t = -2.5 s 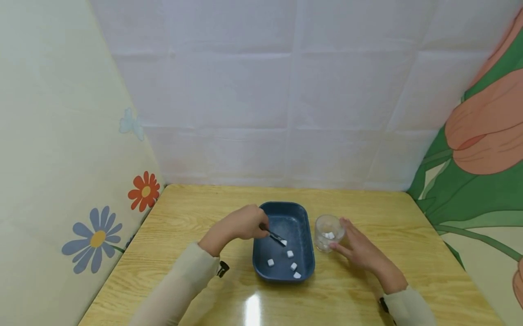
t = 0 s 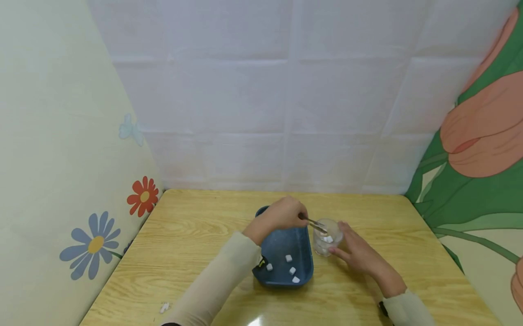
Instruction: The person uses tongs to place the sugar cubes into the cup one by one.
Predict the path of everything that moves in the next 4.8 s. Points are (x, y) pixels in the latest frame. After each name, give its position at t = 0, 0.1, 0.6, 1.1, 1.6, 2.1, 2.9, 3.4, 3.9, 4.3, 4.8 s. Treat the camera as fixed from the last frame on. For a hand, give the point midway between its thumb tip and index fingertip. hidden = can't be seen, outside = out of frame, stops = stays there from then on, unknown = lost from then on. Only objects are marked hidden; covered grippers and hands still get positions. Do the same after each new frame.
dark metal tongs: (315, 225) (314, 225) (310, 221) (294, 219) (281, 232) (278, 245) stops
left hand: (311, 226) (311, 227) (308, 224) (291, 223) (279, 234) (275, 247) stops

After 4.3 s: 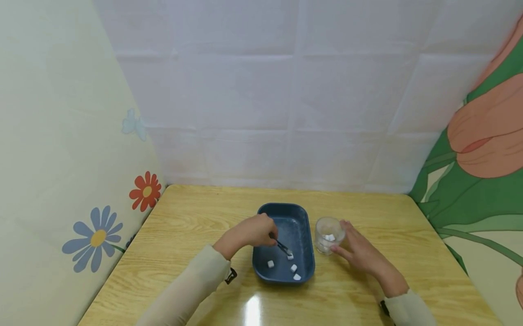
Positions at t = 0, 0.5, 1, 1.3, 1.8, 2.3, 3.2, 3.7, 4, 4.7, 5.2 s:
dark metal tongs: (281, 246) (280, 245) (281, 246) (281, 246) (280, 247) (282, 242) (294, 222) (303, 220) (308, 219) (312, 218) (314, 222)
white sugar cube: (290, 255) (290, 255) (290, 255) (290, 255) (290, 256) (294, 250) (307, 230) (315, 226) (320, 224) (325, 226) (326, 229)
left hand: (278, 248) (277, 248) (279, 249) (279, 250) (278, 250) (279, 245) (291, 225) (298, 222) (303, 221) (310, 221) (312, 222)

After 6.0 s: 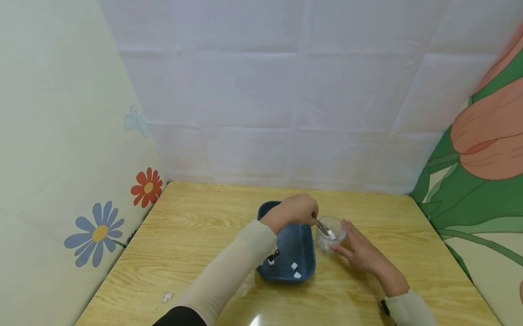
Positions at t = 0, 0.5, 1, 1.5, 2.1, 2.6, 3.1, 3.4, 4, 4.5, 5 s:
dark metal tongs: (321, 225) (322, 227) (319, 220) (309, 216) (292, 212) (283, 217) (277, 220) (274, 221) (264, 227) (260, 236) (259, 245)
left hand: (317, 225) (318, 227) (316, 220) (304, 218) (290, 214) (280, 219) (275, 222) (271, 223) (261, 231) (257, 240) (256, 248)

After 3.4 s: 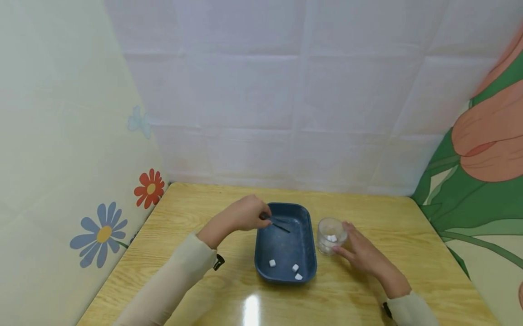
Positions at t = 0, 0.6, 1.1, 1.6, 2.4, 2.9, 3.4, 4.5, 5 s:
dark metal tongs: (276, 223) (266, 228) (262, 238) (261, 247) (261, 253) (261, 255) (260, 254) (265, 243) (268, 237)
white sugar cube: (272, 264) (272, 264) (272, 264) (272, 264) (272, 264) (272, 263) (272, 263) (278, 250) (282, 241)
left hand: (274, 225) (263, 232) (259, 242) (258, 250) (257, 258) (257, 260) (256, 261) (261, 248) (264, 241)

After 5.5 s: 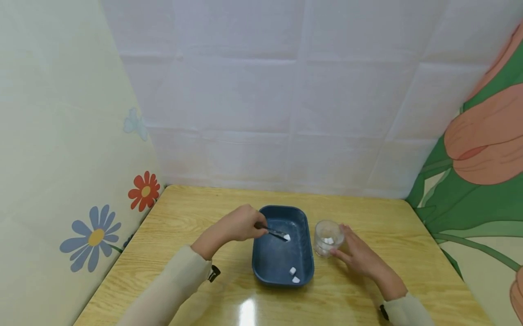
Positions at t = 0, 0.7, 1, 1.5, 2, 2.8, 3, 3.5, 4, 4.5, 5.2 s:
dark metal tongs: (273, 232) (286, 225) (292, 221) (304, 222) (313, 225) (320, 230) (320, 232) (321, 232) (320, 231) (316, 226) (302, 222)
white sugar cube: (287, 237) (300, 231) (306, 226) (317, 226) (327, 231) (329, 237) (329, 239) (330, 239) (330, 241) hidden hidden
left hand: (270, 236) (283, 228) (289, 224) (299, 223) (309, 226) (317, 231) (317, 232) (316, 233) (316, 232) (313, 228) (299, 225)

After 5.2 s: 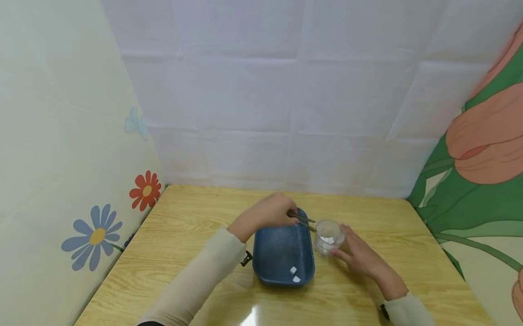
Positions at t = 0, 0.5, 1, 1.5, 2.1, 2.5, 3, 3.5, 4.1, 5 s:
dark metal tongs: (303, 221) (294, 224) (282, 228) (279, 239) (280, 253) (282, 258) (282, 259) (283, 261) (284, 262) (284, 251)
white sugar cube: (293, 270) (293, 270) (293, 270) (293, 270) (293, 270) (293, 270) (293, 270) (294, 269) (294, 270) (294, 258)
left hand: (300, 225) (289, 225) (280, 232) (277, 242) (277, 257) (277, 262) (278, 264) (279, 265) (279, 267) (280, 256)

